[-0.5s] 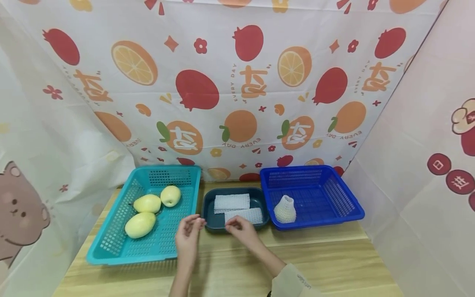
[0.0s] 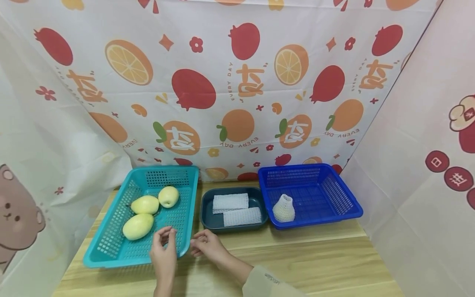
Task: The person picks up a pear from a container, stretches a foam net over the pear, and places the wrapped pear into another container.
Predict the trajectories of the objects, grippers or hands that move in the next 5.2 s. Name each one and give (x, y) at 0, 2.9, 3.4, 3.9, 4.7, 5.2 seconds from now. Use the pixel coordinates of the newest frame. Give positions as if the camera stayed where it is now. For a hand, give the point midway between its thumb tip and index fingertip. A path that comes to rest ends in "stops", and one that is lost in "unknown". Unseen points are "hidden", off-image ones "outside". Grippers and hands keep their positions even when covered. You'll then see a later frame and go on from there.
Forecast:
yellow pear: (145, 205) (152, 205) (156, 212) (161, 214) (176, 209) (200, 216)
left hand: (158, 228) (135, 206) (141, 211) (150, 212) (168, 209) (191, 218)
right hand: (178, 241) (174, 242) (174, 242) (174, 242) (178, 241) (199, 217)

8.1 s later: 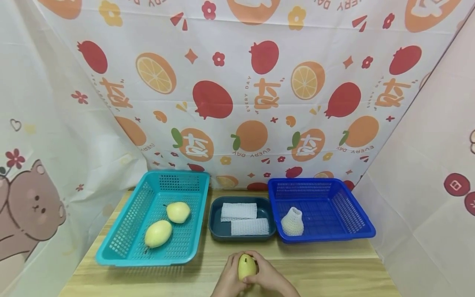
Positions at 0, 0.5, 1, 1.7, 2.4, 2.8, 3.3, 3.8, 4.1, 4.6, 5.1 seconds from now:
left hand: (234, 270) (233, 271) (231, 271) (226, 263) (200, 231) stops
right hand: (230, 267) (229, 268) (232, 267) (237, 259) (242, 234) (234, 227) (227, 228) (233, 226) (233, 226) (234, 233) (235, 231)

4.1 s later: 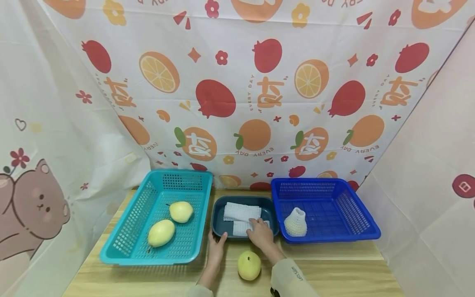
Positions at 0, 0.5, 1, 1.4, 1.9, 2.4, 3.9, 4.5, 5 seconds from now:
white foam net sleeve: (249, 228) (248, 230) (248, 231) (246, 225) (251, 216) (255, 224) (251, 232) (246, 231) (249, 244)
right hand: (236, 226) (237, 233) (238, 230) (239, 225) (242, 217) (246, 223) (242, 232) (242, 232) (242, 239)

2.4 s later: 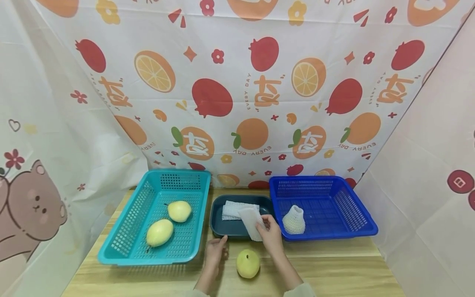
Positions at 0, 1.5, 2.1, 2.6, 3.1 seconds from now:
white foam net sleeve: (253, 223) (249, 231) (244, 230) (247, 243) (252, 250)
left hand: (211, 239) (225, 237) (220, 232) (230, 236) (236, 242)
right hand: (245, 222) (241, 231) (240, 232) (240, 238) (248, 235)

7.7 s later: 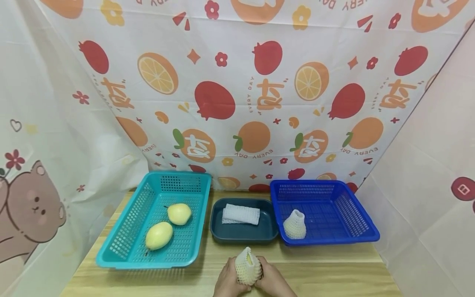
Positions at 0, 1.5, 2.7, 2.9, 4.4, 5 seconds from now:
yellow pear: (249, 270) (252, 230) (246, 230) (250, 233) (255, 241) (254, 247)
white foam net sleeve: (249, 267) (252, 228) (246, 227) (251, 230) (255, 241) (254, 245)
left hand: (233, 275) (230, 236) (232, 234) (234, 237) (236, 238) (239, 247)
right hand: (240, 274) (247, 241) (247, 238) (248, 234) (249, 240) (249, 240)

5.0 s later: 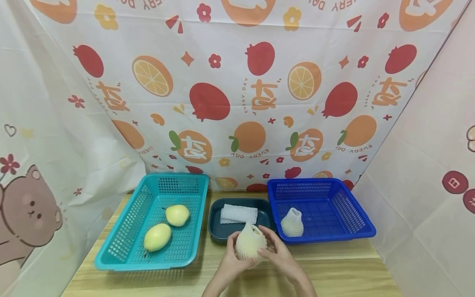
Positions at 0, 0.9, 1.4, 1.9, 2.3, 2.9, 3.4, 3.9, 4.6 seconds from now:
yellow pear: (251, 245) (251, 247) (254, 245) (257, 248) (257, 253) (260, 260) (260, 258) (255, 251) (253, 251)
white foam net sleeve: (251, 243) (252, 246) (255, 244) (257, 247) (256, 252) (259, 258) (258, 256) (255, 250) (253, 249)
left hand: (236, 246) (238, 248) (237, 246) (238, 250) (240, 253) (243, 260) (242, 258) (237, 252) (237, 251)

